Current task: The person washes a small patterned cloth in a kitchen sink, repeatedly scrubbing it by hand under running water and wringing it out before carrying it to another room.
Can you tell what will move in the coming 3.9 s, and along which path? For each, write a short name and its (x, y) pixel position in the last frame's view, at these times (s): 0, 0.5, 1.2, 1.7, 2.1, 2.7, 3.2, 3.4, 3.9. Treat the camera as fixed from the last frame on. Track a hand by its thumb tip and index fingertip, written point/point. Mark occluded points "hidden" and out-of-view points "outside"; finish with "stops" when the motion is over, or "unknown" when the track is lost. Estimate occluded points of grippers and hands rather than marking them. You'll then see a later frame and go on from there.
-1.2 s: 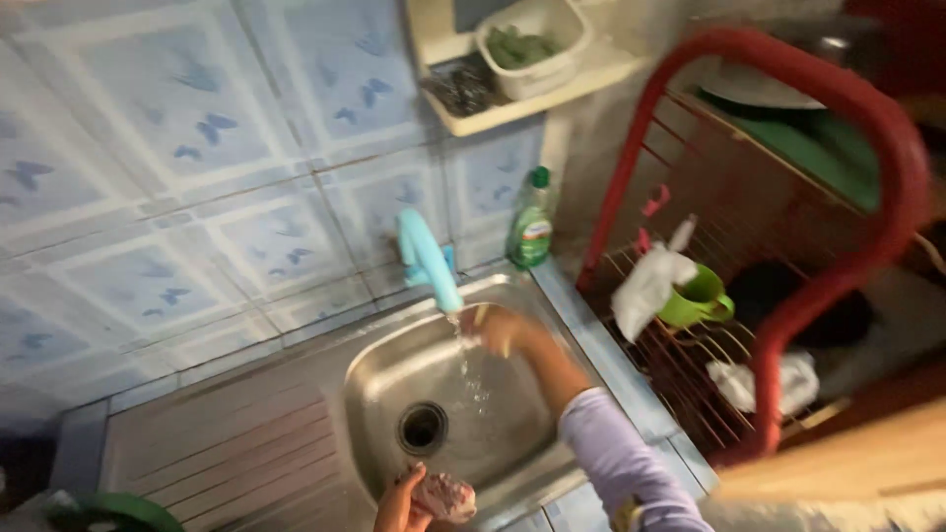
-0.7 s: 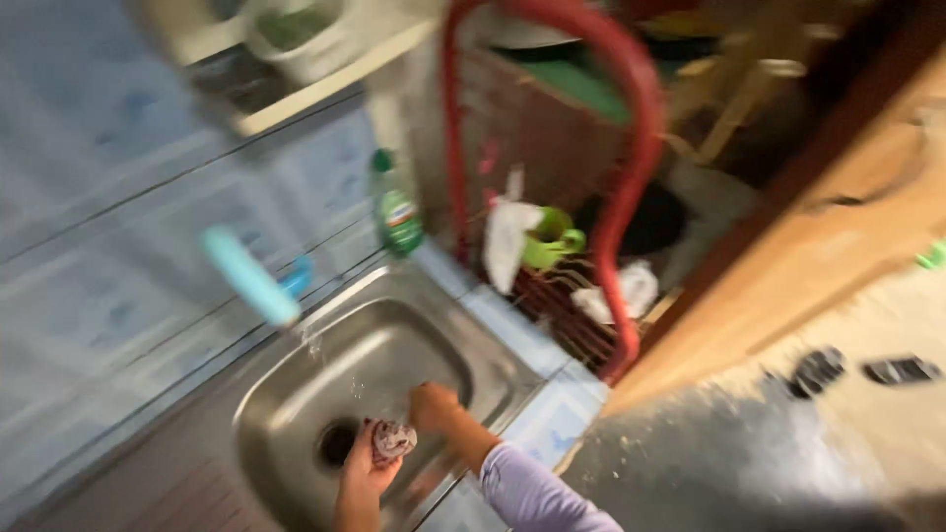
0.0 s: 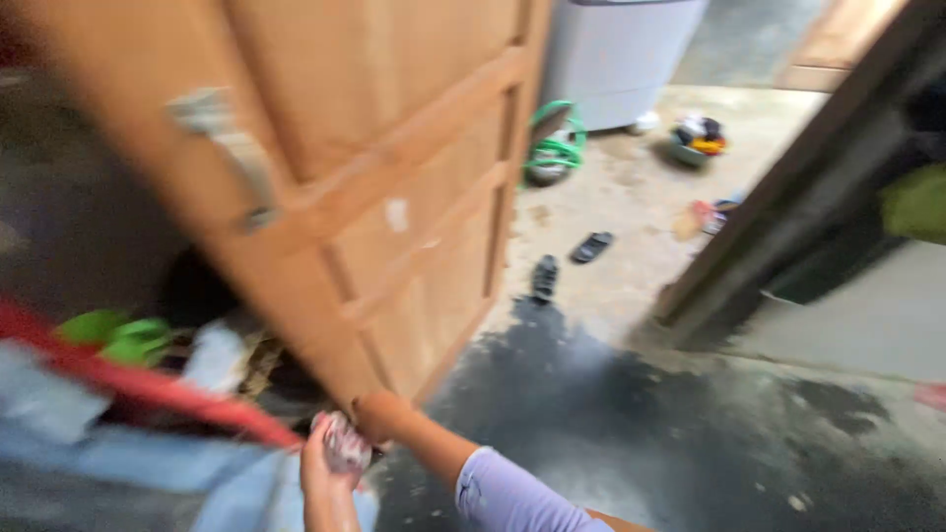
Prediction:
small red and white patterned cloth: (344, 446) (507, 364) (652, 328) (700, 325) (732, 311) (697, 274) (645, 235) (685, 266) (774, 343)
small pale yellow soap piece: hidden hidden hidden hidden (746, 303) (688, 259) (646, 227) (625, 214) hidden
left hand: (327, 413)/(332, 415) (500, 337)/(505, 341) (648, 299)/(655, 308) (696, 296)/(698, 305) (726, 285)/(728, 293) (685, 252)/(690, 257) (627, 219)/(634, 221) (665, 248)/(670, 247) (744, 329)/(756, 329)
right hand: (368, 426)/(369, 415) (526, 352)/(536, 347) (685, 319)/(686, 310) (707, 321)/(710, 325) (739, 303)/(740, 307) (705, 271)/(706, 270) (649, 208)/(650, 223) (664, 239)/(666, 247) (700, 332)/(701, 338)

